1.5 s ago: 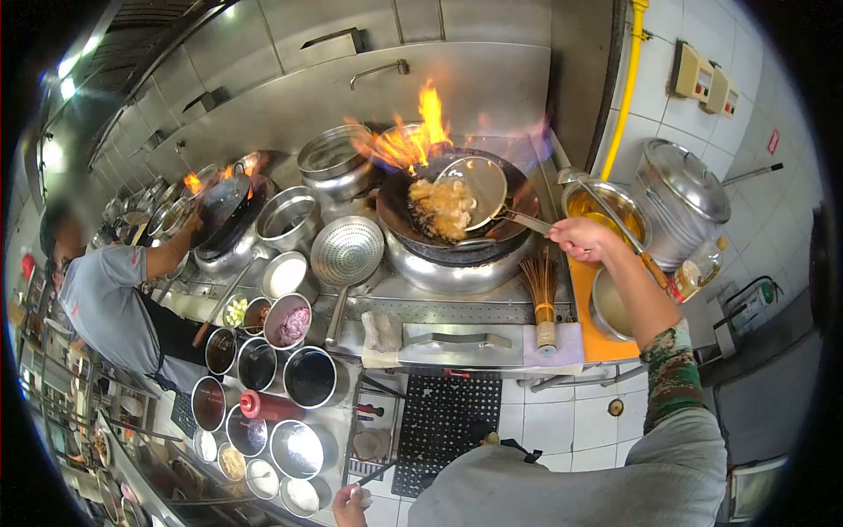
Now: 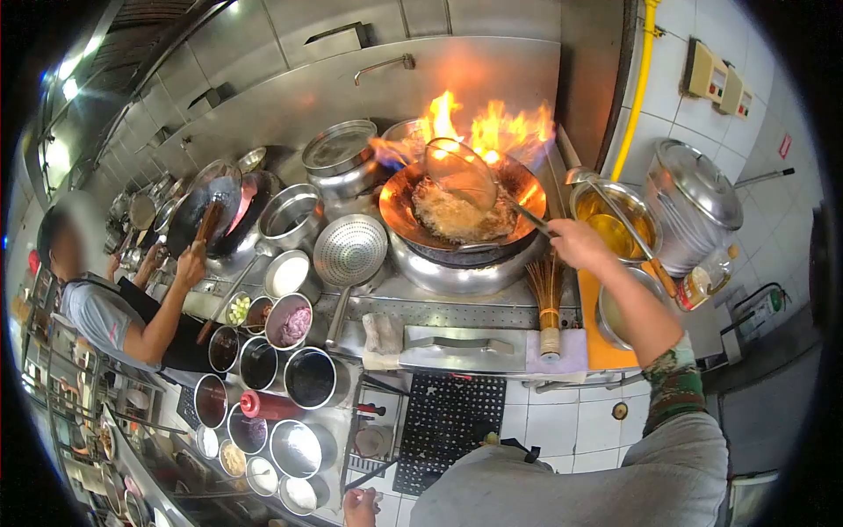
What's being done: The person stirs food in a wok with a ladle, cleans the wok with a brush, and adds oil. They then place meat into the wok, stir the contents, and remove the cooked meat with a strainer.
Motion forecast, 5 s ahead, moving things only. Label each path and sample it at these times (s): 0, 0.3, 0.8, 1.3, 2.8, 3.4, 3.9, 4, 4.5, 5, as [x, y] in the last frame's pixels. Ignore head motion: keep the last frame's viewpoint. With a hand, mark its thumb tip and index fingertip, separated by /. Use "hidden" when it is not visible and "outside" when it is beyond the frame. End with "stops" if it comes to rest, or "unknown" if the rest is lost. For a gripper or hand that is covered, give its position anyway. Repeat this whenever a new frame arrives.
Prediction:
wire mesh strainer: [462, 175] [511, 163] [458, 206] [475, 168] [511, 164] [463, 208] [432, 190] [400, 189] [328, 206] [499, 159]
fried meat pieces: [457, 211] [457, 211] [429, 210] [459, 202] [457, 208] [435, 210] [421, 190] [393, 188] [347, 261] [347, 261]
left hand: [370, 491]/[365, 498] [371, 496]/[366, 502] [372, 495]/[370, 498] [374, 494]/[370, 499] [367, 499]/[363, 504] [367, 499]/[362, 505] [368, 500]/[364, 506] [365, 502]/[361, 508] [354, 525]/outside [348, 513]/[348, 517]
right hand: [561, 237]/[557, 225] [587, 224]/[587, 216] [552, 250]/[548, 252] [576, 245]/[574, 237] [584, 227]/[584, 223] [568, 261]/[562, 262] [536, 271]/[532, 266] [509, 273]/[505, 267] [416, 290]/[414, 277] [570, 229]/[571, 226]

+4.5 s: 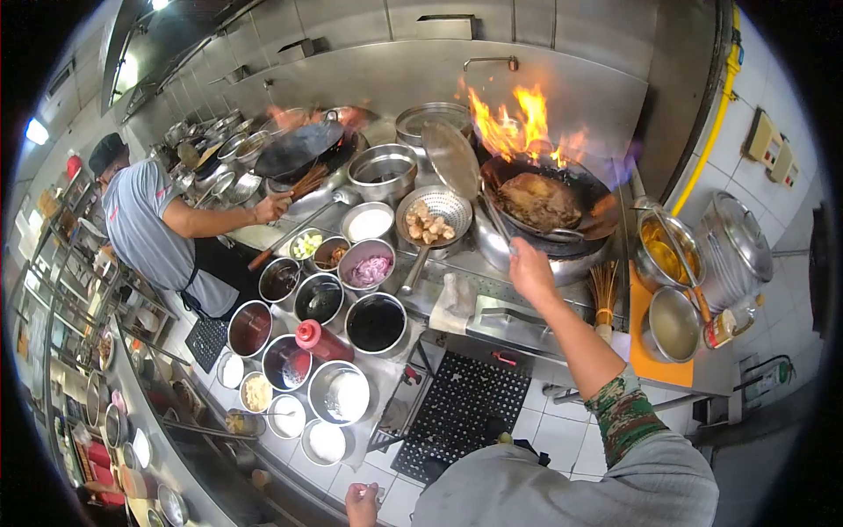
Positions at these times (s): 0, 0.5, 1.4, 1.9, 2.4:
wire mesh strainer: [453, 161] [596, 167] [495, 142] [532, 127] [575, 198]
left hand: [374, 486]/[369, 491] [372, 472]/[370, 476] [389, 456]/[384, 461] [377, 468]/[373, 474] [384, 433]/[376, 439]
right hand: [515, 256]/[514, 244] [641, 240]/[641, 238] [587, 228]/[581, 224] [593, 228]/[592, 220] [638, 261]/[636, 263]

